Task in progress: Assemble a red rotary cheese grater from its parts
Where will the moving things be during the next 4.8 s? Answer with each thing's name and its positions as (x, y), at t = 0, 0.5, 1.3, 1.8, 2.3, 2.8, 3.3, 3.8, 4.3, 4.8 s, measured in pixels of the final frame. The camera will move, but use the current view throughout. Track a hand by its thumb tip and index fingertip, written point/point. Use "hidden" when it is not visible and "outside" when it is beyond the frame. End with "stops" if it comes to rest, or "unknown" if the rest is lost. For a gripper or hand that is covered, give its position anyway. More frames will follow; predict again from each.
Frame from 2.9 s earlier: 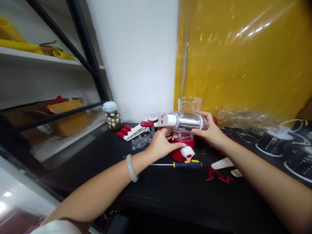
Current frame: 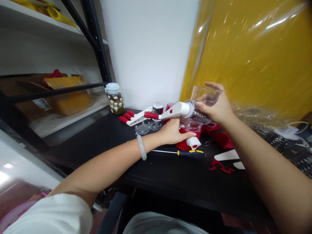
clear grater housing with drum and crank: (200, 112) (198, 110) (201, 111) (202, 110) (201, 110) (199, 110) (203, 108) (206, 108) stops
left hand: (195, 134)/(191, 119) (195, 135)/(189, 117) (185, 137)/(181, 131) (179, 136)/(174, 132) (180, 130)/(176, 133) (179, 128)/(175, 132) (179, 128)/(174, 129) (177, 128)/(184, 124) (178, 128)/(183, 125) (180, 129)/(184, 125)
right hand: (194, 105)/(204, 83) (193, 104)/(205, 83) (195, 105)/(206, 83) (197, 103)/(206, 85) (198, 102)/(208, 86) (196, 103)/(206, 85) (201, 96)/(212, 84) unknown

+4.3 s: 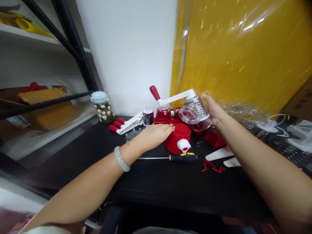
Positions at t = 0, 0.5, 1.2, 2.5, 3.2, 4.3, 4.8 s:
clear grater housing with drum and crank: (196, 110) (195, 111) (195, 111) (189, 114) stops
left hand: (168, 133)/(173, 129) (170, 134)/(174, 130) (172, 134)/(173, 128) (170, 135)/(168, 133) (171, 135)/(167, 134) (184, 140)/(180, 120) (187, 136)/(180, 124)
right hand: (201, 93)/(190, 101) (200, 96)/(192, 102) (198, 93)/(198, 97) (185, 108)/(193, 86) (184, 108)/(191, 87) stops

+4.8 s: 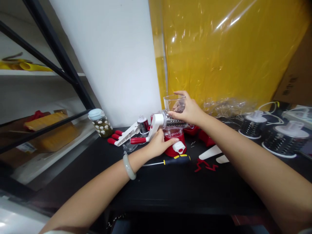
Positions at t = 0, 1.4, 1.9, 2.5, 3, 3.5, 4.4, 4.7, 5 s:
left hand: (177, 139)/(171, 129) (174, 143)/(168, 122) (174, 144)/(169, 122) (175, 143)/(170, 124) (176, 143)/(171, 127) (174, 140)/(170, 124) (178, 147)/(165, 131) stops
right hand: (168, 115)/(173, 95) (164, 114)/(177, 95) (166, 116)/(180, 94) (166, 121)/(181, 92) (167, 121)/(181, 93) (167, 111)/(181, 86) (169, 116)/(183, 91) (169, 120)/(184, 93) (168, 120)/(181, 95)

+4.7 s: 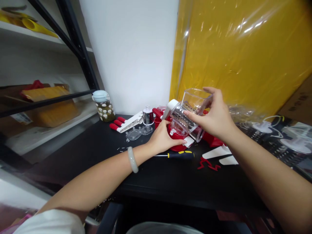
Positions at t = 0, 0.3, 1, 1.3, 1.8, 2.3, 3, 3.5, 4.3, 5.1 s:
clear grater housing with drum and crank: (188, 116) (188, 117) (187, 116) (186, 115) (185, 116) (185, 116) (186, 116) (189, 116) (191, 113) (182, 113)
left hand: (186, 142)/(171, 125) (186, 143)/(172, 126) (185, 141)/(172, 126) (185, 141)/(172, 126) (185, 141)/(172, 126) (185, 140)/(172, 125) (186, 140)/(174, 126) (184, 140)/(176, 124) (155, 126)/(156, 120) (152, 130)/(152, 130)
right hand: (185, 113)/(204, 89) (184, 114)/(200, 91) (181, 113)/(197, 92) (179, 112)/(196, 92) (179, 115)/(195, 93) (185, 116)/(190, 93) (188, 115)/(191, 93) (191, 115)/(192, 93) (198, 113)/(195, 92) (186, 113)/(186, 92)

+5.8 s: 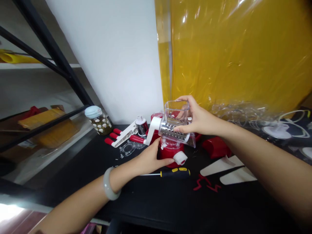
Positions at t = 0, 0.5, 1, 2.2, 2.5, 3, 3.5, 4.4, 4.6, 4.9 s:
clear grater housing with drum and crank: (175, 129) (172, 139) (170, 141) (171, 139) (173, 140) (173, 141) (172, 138) (173, 140) stops
red grater base with white knob: (172, 155) (171, 161) (171, 164) stops
left hand: (173, 160)/(169, 139) (177, 170)/(165, 149) (175, 172)/(161, 153) (175, 173)/(161, 142) stops
right hand: (174, 131)/(177, 102) (169, 143)/(175, 108) (165, 148)/(173, 110) (172, 146)/(170, 107) (175, 146)/(170, 110) (178, 147)/(169, 110) (167, 150)/(175, 102) (171, 148)/(169, 121) (172, 150)/(170, 123) (170, 147)/(173, 121)

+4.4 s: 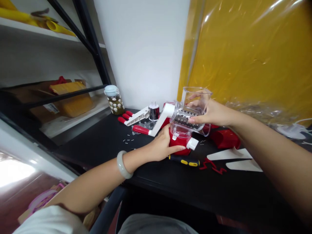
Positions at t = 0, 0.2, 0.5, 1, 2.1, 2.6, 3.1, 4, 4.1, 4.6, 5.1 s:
clear grater housing with drum and crank: (190, 116) (190, 116) (189, 116) (192, 116) (190, 113) (191, 113) (187, 114) (185, 113) (185, 113) (187, 112) (182, 112)
left hand: (184, 149)/(176, 122) (185, 148)/(175, 121) (184, 148)/(175, 121) (185, 148)/(180, 123) (184, 146)/(176, 122) (184, 147)/(175, 120) (177, 146)/(174, 121) (185, 136)/(182, 115) (186, 135)/(181, 114) (186, 136)/(181, 116) (180, 136)/(175, 121)
right hand: (188, 121)/(187, 100) (189, 122)/(188, 102) (187, 120)/(192, 100) (193, 122)/(192, 101) (197, 121)/(183, 107) (198, 121)/(182, 105) (194, 121)/(177, 106) (193, 119)/(179, 107) (193, 119)/(179, 107) (192, 119)/(179, 108) (187, 117)/(180, 106)

